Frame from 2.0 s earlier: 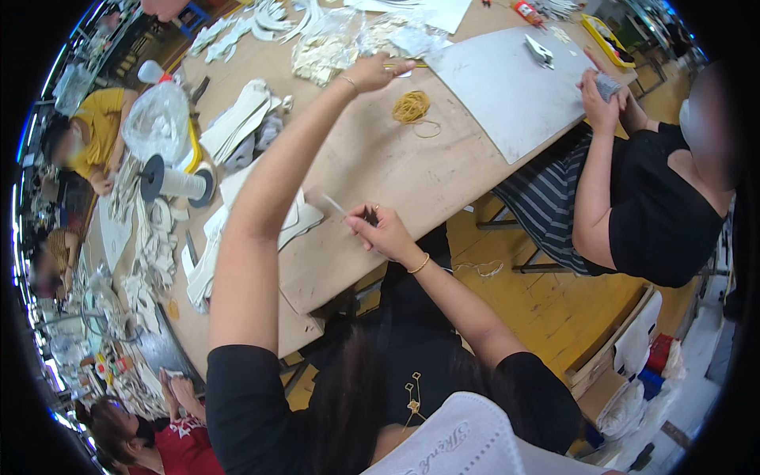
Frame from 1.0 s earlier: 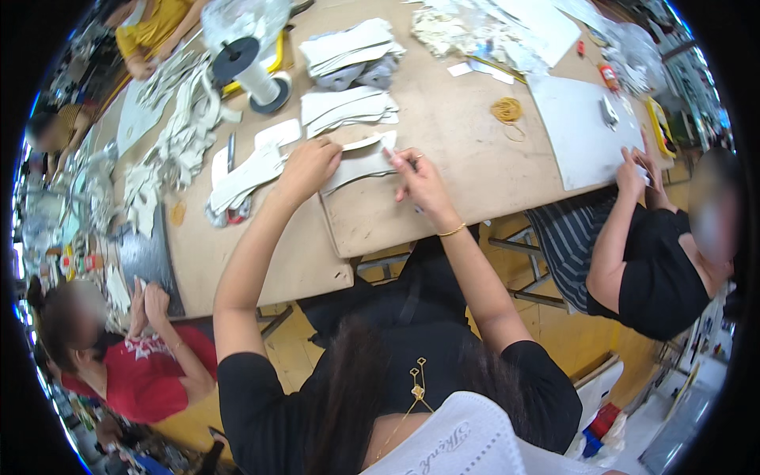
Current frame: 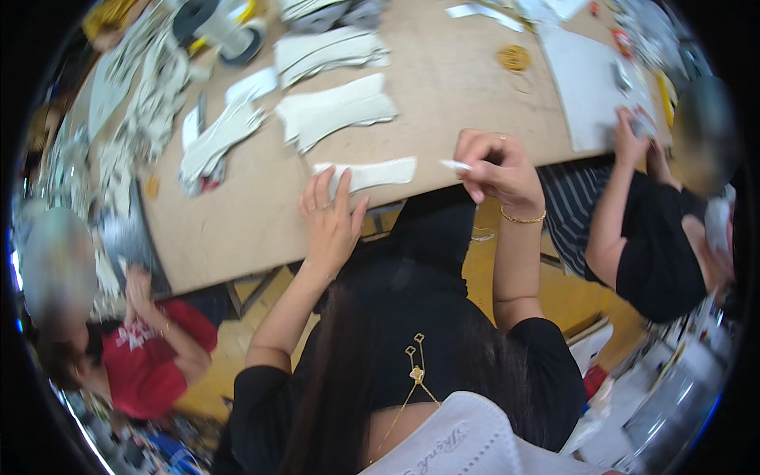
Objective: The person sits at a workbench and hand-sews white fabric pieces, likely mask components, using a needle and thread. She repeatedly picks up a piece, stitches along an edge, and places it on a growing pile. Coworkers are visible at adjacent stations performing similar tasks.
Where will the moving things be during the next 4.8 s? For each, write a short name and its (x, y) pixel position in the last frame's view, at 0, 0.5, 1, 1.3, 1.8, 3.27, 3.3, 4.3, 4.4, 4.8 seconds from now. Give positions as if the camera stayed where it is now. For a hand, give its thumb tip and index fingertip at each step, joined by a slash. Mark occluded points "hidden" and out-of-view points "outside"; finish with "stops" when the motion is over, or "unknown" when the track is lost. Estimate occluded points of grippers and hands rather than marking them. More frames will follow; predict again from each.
white fabric piece: (366, 175) (357, 181) (357, 181) (354, 180) (359, 178) (371, 179) (370, 180) (386, 172) (387, 176) (395, 173)
black and purple thread snips: (494, 160) (352, 154) (352, 151) (380, 150) (408, 160) (444, 151) stops
thin white tape strip: (455, 165) (328, 167) (334, 166) (352, 164) (375, 166) (416, 162) (415, 163) (412, 130) (413, 131) (418, 129)
left hand: (363, 203)/(346, 172) (343, 198)/(340, 179) (345, 196)/(335, 178) (344, 197)/(334, 180) (342, 196)/(334, 164) (383, 199)/(386, 168) (384, 198)/(387, 168) (397, 158)/(406, 140) stops
right hand: (467, 167)/(457, 167) (332, 166)/(342, 173) (335, 164)/(348, 168) (357, 161)/(370, 165) (383, 168)/(400, 170) (421, 160)/(440, 161) (421, 160)/(440, 161) (414, 127)/(415, 119) (421, 132)/(419, 125) (439, 148)/(426, 135)

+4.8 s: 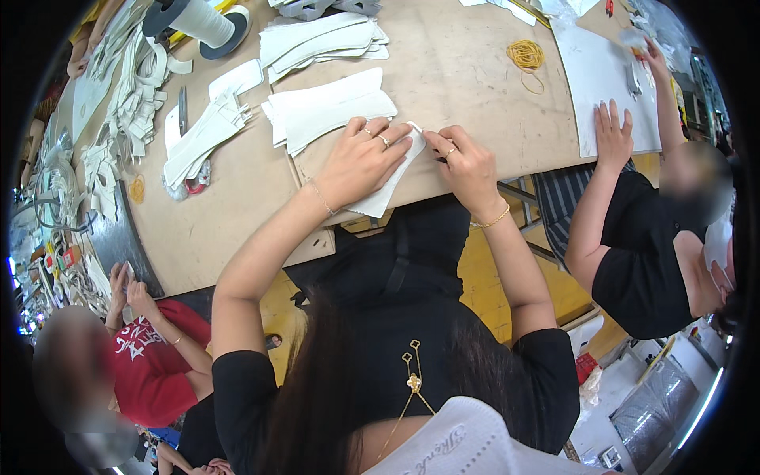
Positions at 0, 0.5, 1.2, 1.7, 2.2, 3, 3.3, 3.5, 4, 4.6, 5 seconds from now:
white fabric piece: (392, 176) (387, 184) (403, 193) (406, 197) (407, 204) (404, 177) (430, 199) (425, 193) (417, 179) (381, 178) (379, 173)
black and purple thread snips: (442, 158) (429, 161) (416, 141) (417, 168) (410, 176) (412, 172) (433, 165) (433, 163) (430, 162) (378, 150) (376, 129)
thin white tape strip: (418, 128) (416, 131) (396, 140) (395, 153) (403, 179) (398, 159) (409, 162) (416, 164) (399, 152) (356, 150) (348, 125)
left hand: (398, 159)/(406, 142) (401, 154)/(406, 140) (387, 178)/(382, 153) (386, 176)/(387, 155) (388, 173)/(393, 148) (375, 150)/(368, 142) (397, 164)/(393, 147) (397, 174)/(393, 152) (391, 153)/(381, 152) (357, 182)/(353, 160) (354, 183)/(350, 161)
right hand: (440, 149)/(427, 136) (430, 152)/(423, 139) (405, 146)/(403, 133) (407, 165)/(407, 155) (412, 180)/(401, 158) (416, 176)/(408, 159) (415, 164)/(415, 152) (418, 164)/(417, 152) (412, 161)/(411, 153) (373, 154)/(370, 146) (367, 136)/(364, 127)

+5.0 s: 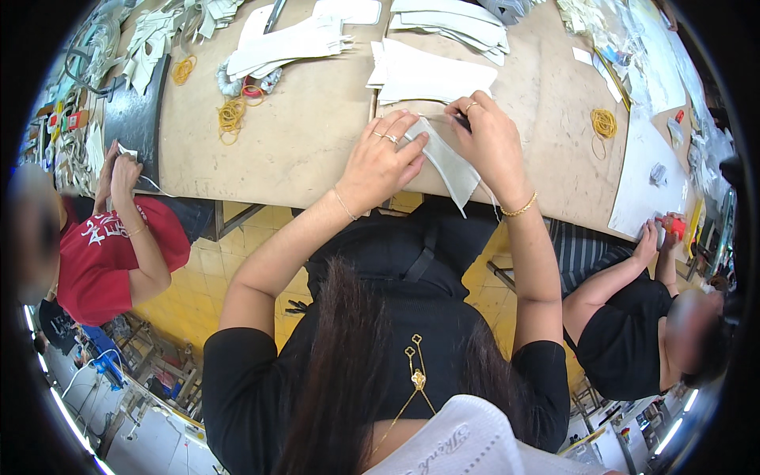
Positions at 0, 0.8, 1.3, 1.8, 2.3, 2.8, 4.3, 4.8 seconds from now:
white fabric piece: (445, 160) (438, 162) (437, 165) (430, 157) (432, 159) (429, 155) (432, 192) (417, 174)
black and purple thread snips: (463, 120) (445, 159) (435, 159) (462, 192) (474, 202) hidden (474, 198) (475, 178)
thin white tape strip: (439, 103) (430, 129) (429, 133) (445, 156) (458, 170) (463, 176) (464, 185) (461, 162)
left hand: (416, 159)/(425, 137) (418, 157)/(423, 121) (414, 160)/(422, 125) (407, 156)/(425, 126) (415, 170)/(437, 147) (417, 173)/(438, 150) (431, 181)/(420, 176) (420, 160)/(412, 161)
right hand: (452, 122)/(453, 113) (455, 157)/(438, 136) (444, 156)/(433, 136) (466, 185)/(453, 165) (480, 195)/(468, 177) (478, 198)/(469, 182) (467, 198)/(478, 186) (465, 173)/(470, 165)

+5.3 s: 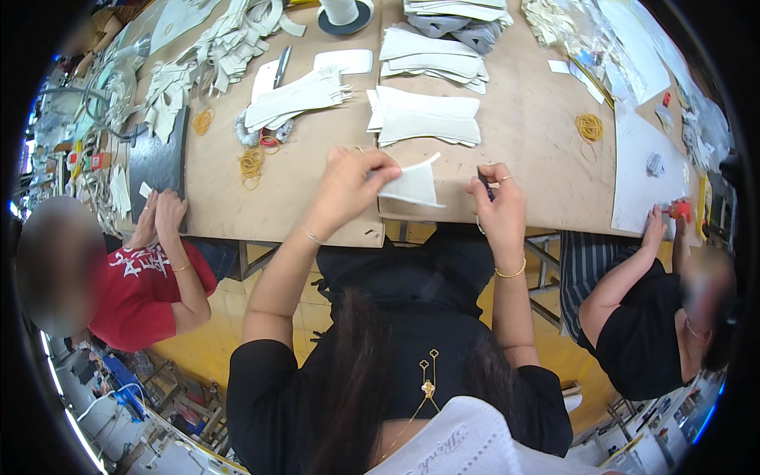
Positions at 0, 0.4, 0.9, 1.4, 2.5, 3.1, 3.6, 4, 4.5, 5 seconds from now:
white fabric piece: (398, 184) (322, 110) (409, 194) (403, 193) (404, 179) (294, 99) stops
white fabric piece: (427, 116) (427, 116) (427, 116) (427, 116) (427, 116) (427, 116) (427, 116) (427, 116) (430, 110) (435, 189)
black and purple thread snips: (486, 184) (503, 177) (488, 179) (468, 176) (502, 176) (455, 162) (480, 183) (464, 194) (478, 192) (493, 190)
thin white tape strip: (479, 220) (489, 172) (477, 180) (440, 181) (485, 212) (435, 175) (441, 195) (420, 192) (589, 254) (466, 187)
left hand: (395, 173)/(390, 177) (315, 106)/(313, 106) (416, 202)/(419, 185) (421, 228)/(427, 194) (402, 175)/(400, 167) (439, 179)/(434, 166) (419, 182)/(412, 181) (400, 192)/(391, 193) (404, 128)/(403, 108) (408, 188)/(408, 166)
right hand: (472, 180)/(478, 175) (483, 169)/(495, 151) (461, 183)/(469, 165) (447, 179)/(456, 179) (474, 177)/(489, 180) (434, 173)/(449, 154) (449, 184)/(454, 169) (437, 195)/(441, 199) (581, 248)/(578, 246) (467, 194)/(465, 195)

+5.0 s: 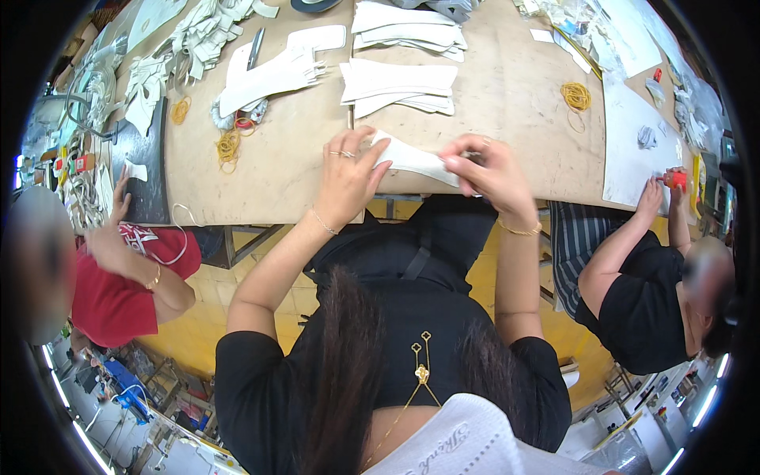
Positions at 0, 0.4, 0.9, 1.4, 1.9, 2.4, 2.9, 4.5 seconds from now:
white fabric piece: (413, 159) (399, 161) (396, 159) (408, 160) (412, 161) (419, 162) (418, 163) (435, 164)
black and purple thread snips: (474, 158) (411, 134) (411, 139) (477, 171) (479, 177) (478, 168) (479, 165) hidden
thin white tape strip: (445, 156) (383, 138) (381, 138) (438, 158) (442, 167) (448, 162) (451, 161) (469, 145)
left hand: (386, 161)/(385, 138) (385, 173)/(384, 156) (385, 175)/(386, 158) (385, 172)/(388, 147) (387, 178)/(397, 145) (398, 183)/(421, 154) (402, 182)/(426, 154) (440, 162)/(449, 149)
right hand: (447, 163)/(445, 164) (389, 137)/(397, 144) (396, 140)/(401, 145) (452, 166)/(464, 173) (457, 172)/(468, 178) (458, 164)/(468, 170) (461, 163)/(470, 168) (486, 165)/(478, 149)

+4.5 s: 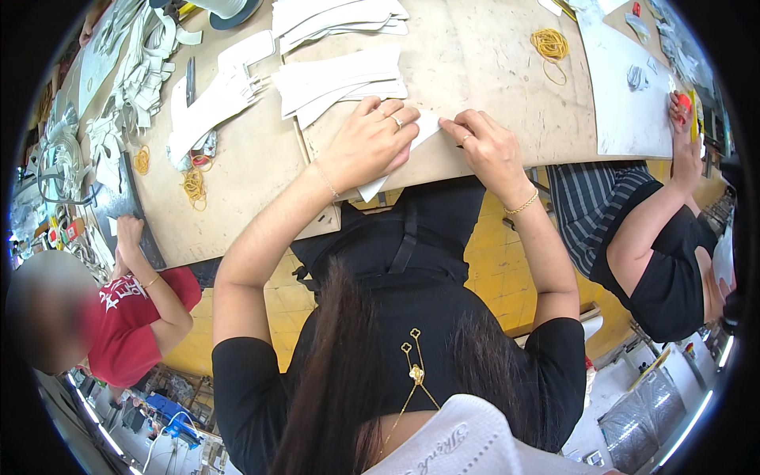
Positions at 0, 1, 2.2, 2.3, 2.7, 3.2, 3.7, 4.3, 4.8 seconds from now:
white fabric piece: (400, 150) (404, 173) (398, 170) (396, 170) (391, 161) (352, 151) (363, 150) stops
black and purple thread snips: hidden (437, 118) hidden hidden (465, 188) (427, 151) (418, 168) hidden hidden
thin white tape strip: (436, 119) (406, 119) (392, 136) (392, 135) (391, 137) (390, 142) (390, 148) (403, 154) (410, 154)
left hand: (407, 145)/(413, 128) (386, 160)/(392, 136) (380, 159)/(384, 139) (380, 158)/(384, 138) (375, 153)/(376, 122) (338, 154)/(345, 124) (341, 158)/(344, 128) (360, 174)/(366, 140) (369, 177)/(378, 145)
right hand: (459, 137)/(446, 122) (421, 122)/(423, 113) (412, 168)/(403, 144) (411, 167)/(403, 143) (408, 169)/(400, 145) (369, 148)/(360, 133) (410, 164)/(403, 155) (436, 172)/(419, 159) (439, 174)/(426, 158)

